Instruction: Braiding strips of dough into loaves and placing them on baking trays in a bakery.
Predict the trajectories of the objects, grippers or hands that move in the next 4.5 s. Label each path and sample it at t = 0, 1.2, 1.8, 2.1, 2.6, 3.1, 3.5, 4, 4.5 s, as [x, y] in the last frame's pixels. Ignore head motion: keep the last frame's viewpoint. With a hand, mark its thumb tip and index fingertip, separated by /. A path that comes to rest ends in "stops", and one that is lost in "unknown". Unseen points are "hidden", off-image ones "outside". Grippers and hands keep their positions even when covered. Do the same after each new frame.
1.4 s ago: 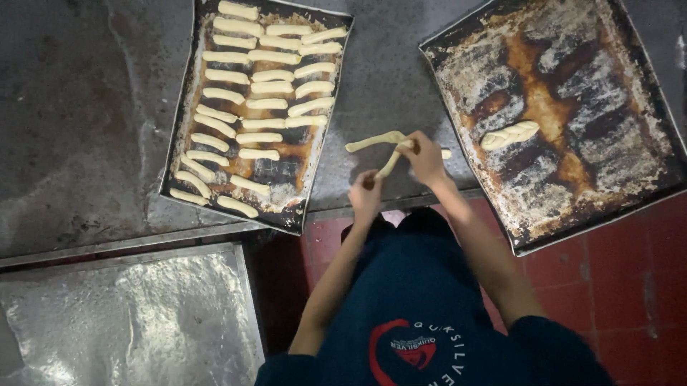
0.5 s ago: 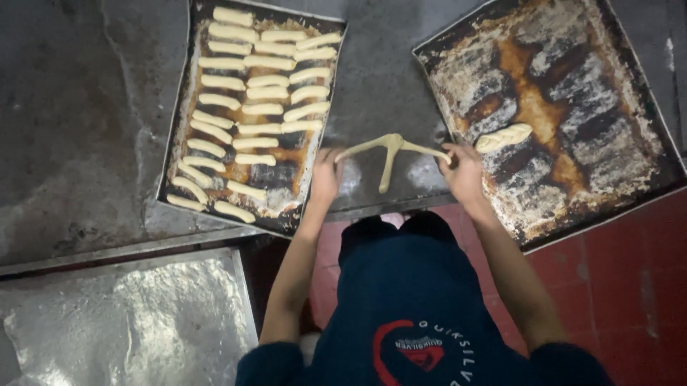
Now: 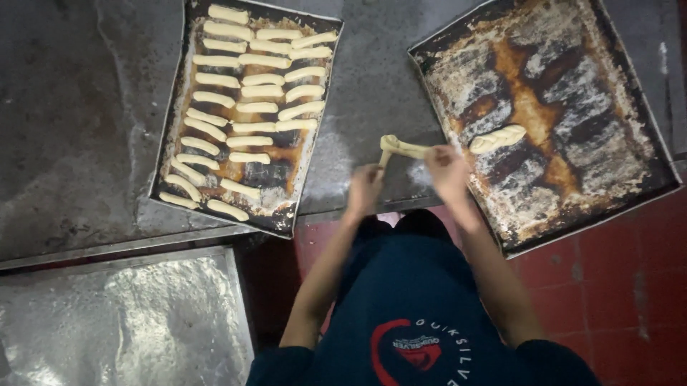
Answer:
braided dough loaf: [395, 149] [388, 160] [458, 86] [458, 82] [467, 82] stops
dough strip: [296, 124] [296, 124] [296, 124] [296, 124] [296, 122] [276, 155] hidden hidden hidden
dough strip: [305, 91] [305, 91] [305, 91] [305, 91] [305, 91] [296, 93] [322, 124] hidden hidden
left hand: [381, 179]/[381, 167] [382, 181]/[387, 175] [444, 86]/[451, 65] [299, 109]/[281, 113] [268, 119]/[273, 125] [269, 153]/[267, 146] [315, 131]/[316, 120] [355, 150]/[355, 140] [378, 152]/[388, 124]
right hand: [427, 156]/[432, 152] [387, 187]/[392, 179] [483, 90]/[483, 83] [473, 96]/[479, 79] [313, 106]/[321, 96] [313, 89]/[313, 70] [329, 125]/[330, 121] [389, 134]/[385, 120] [422, 143]/[421, 129]

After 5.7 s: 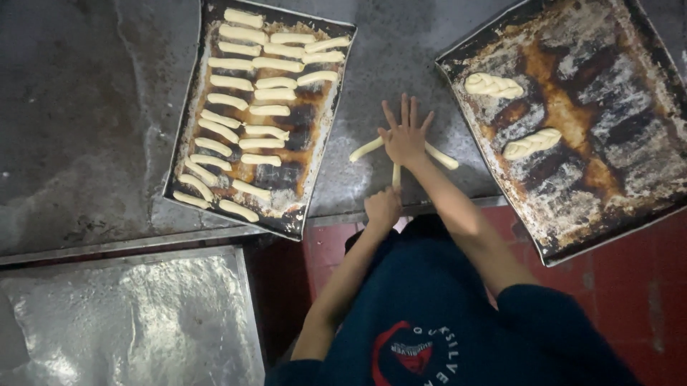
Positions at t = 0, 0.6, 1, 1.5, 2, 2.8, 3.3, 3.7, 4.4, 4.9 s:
braided dough loaf: [399, 150] [400, 146] [410, 145] [404, 153] [405, 158] [604, 107] [610, 109] stops
dough strip: [317, 76] [317, 76] [317, 76] [317, 76] [317, 76] [317, 76] [317, 76] [295, 75] [427, 143] hidden
dough strip: [261, 160] [261, 160] [261, 160] [261, 160] [261, 160] [261, 160] [261, 160] [250, 161] [288, 148] hidden
left hand: [397, 195]/[390, 197] [358, 182]/[357, 178] [379, 172]/[377, 164] [386, 177]/[383, 166] [406, 201]/[409, 190] [586, 130]/[580, 108] [311, 103]/[293, 108] [246, 154]/[238, 157] [300, 151]/[298, 148] [368, 159]/[356, 149]
right hand: [379, 125]/[384, 100] [454, 172]/[460, 165] [411, 168]/[413, 162] [403, 185]/[406, 177] [409, 194]/[406, 176] [631, 93]/[629, 85] [557, 76]/[552, 63] [313, 84]/[307, 61] [421, 123]/[416, 122] [404, 142]/[407, 136]

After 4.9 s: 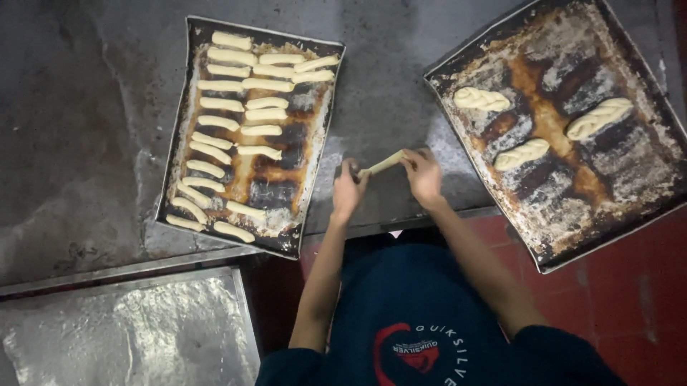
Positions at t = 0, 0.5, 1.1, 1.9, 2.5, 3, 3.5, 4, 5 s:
braided dough loaf: [384, 164] [399, 157] [401, 157] [402, 160] [414, 163] [412, 169] [408, 172] [408, 184] [549, 54]
left hand: [367, 174]/[355, 164] [410, 175]/[404, 151] [387, 188]/[380, 179] [358, 177]/[353, 162] [412, 210]/[425, 193] [437, 200]/[430, 182] [412, 205]/[411, 199] [405, 178]/[417, 165] [351, 96]/[337, 87]
right hand: [401, 156]/[404, 150] [441, 173]/[441, 168] [410, 176]/[412, 166] [442, 190]/[443, 176] [452, 172]/[456, 170] [440, 173]/[439, 168] [421, 194]/[419, 195] [410, 200]/[414, 190] [545, 83]/[551, 75]

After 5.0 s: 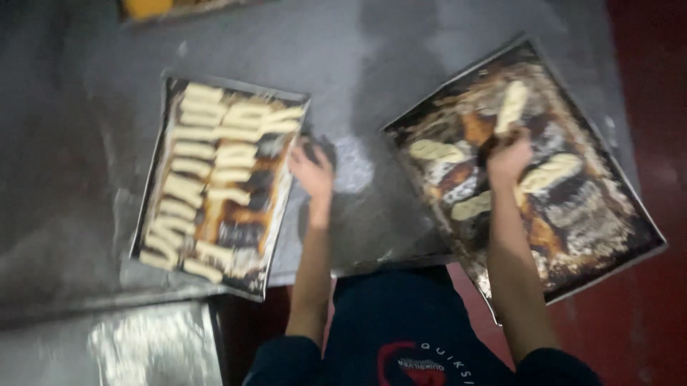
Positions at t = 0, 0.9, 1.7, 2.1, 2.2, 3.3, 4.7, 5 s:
braided dough loaf: [511, 107] [506, 123] stops
braided dough loaf: hidden hidden hidden [334, 222] [331, 220] [348, 226] [355, 228] [355, 232]
left hand: [316, 147]/[302, 140] [199, 189]/[193, 184] [308, 212]/[309, 200] [322, 235]/[320, 216] [309, 234]/[308, 215] [340, 259]/[334, 258] [333, 244]/[334, 239] [382, 262]/[379, 248]
right hand: [505, 137]/[509, 129] [238, 183]/[243, 178] [365, 219]/[375, 209] [349, 218]/[346, 207] [340, 229]/[341, 204] [349, 221]/[354, 214] [357, 256]/[360, 248] [383, 235]/[387, 227]

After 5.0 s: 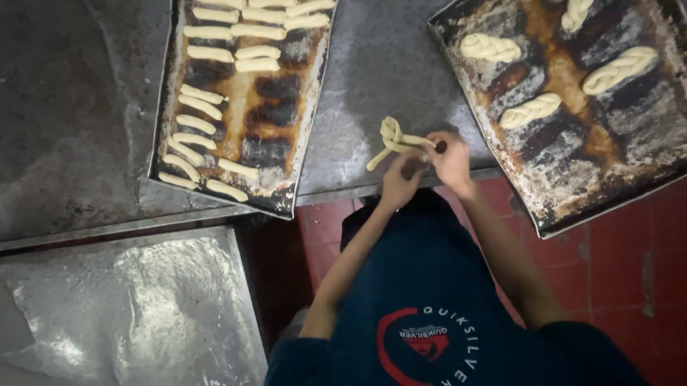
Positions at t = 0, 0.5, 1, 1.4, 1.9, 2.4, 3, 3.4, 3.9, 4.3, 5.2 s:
braided dough loaf: [394, 139] [395, 143] [395, 155] [548, 167] stops
braided dough loaf: hidden hidden hidden hidden hidden hidden hidden hidden hidden [367, 119] [380, 114]
left hand: [424, 170]/[422, 156] [403, 174]/[401, 167] [381, 147]/[397, 136] [563, 145]/[563, 134] [484, 95]/[496, 73] [248, 58]/[228, 66] [194, 76]/[186, 47] [218, 56]/[207, 39] [352, 126]/[347, 112] [337, 144]/[333, 132] [363, 129]/[367, 120]
right hand: [423, 145]/[428, 136] [408, 166]/[408, 162] [399, 168]/[399, 155] [548, 194]/[559, 194] [557, 202]/[591, 198] [455, 135]/[453, 118] [271, 61]/[274, 42] [262, 56]/[267, 50] [400, 122]/[403, 111] [375, 121]/[370, 107] [396, 163]/[414, 130]

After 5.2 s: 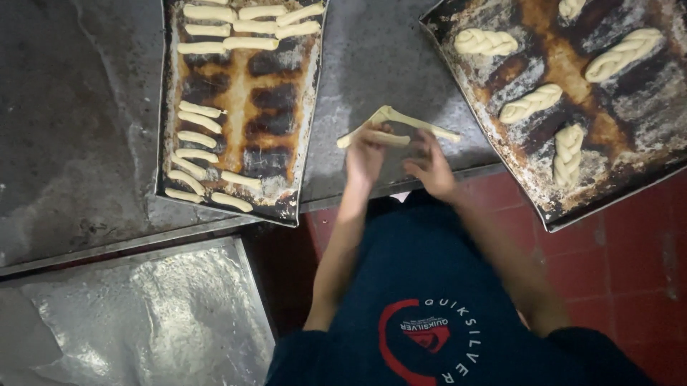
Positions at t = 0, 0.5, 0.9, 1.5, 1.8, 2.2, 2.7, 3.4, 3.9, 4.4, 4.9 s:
braided dough loaf: [386, 115] [386, 115] [387, 122] [386, 122] [388, 127] [397, 134] [400, 138] [417, 143] [635, 120] stops
left hand: [369, 129]/[373, 119] [360, 150]/[360, 146] [395, 165]/[386, 173] [342, 150]/[340, 141] [395, 174]/[387, 157] [412, 151]/[404, 144] [396, 169]/[397, 163] [393, 136]/[408, 125] [604, 133]/[608, 111] [376, 95]/[375, 90] [225, 163]/[210, 178]
right hand: [405, 162]/[422, 127] [398, 145]/[391, 138] [389, 111]/[388, 104] [450, 137]/[456, 130] [448, 139]/[454, 131] [427, 142]/[425, 120] [408, 157]/[408, 153] [435, 152]/[432, 143] [670, 124]/[672, 116] [667, 131]/[665, 104] [408, 93]/[409, 79]

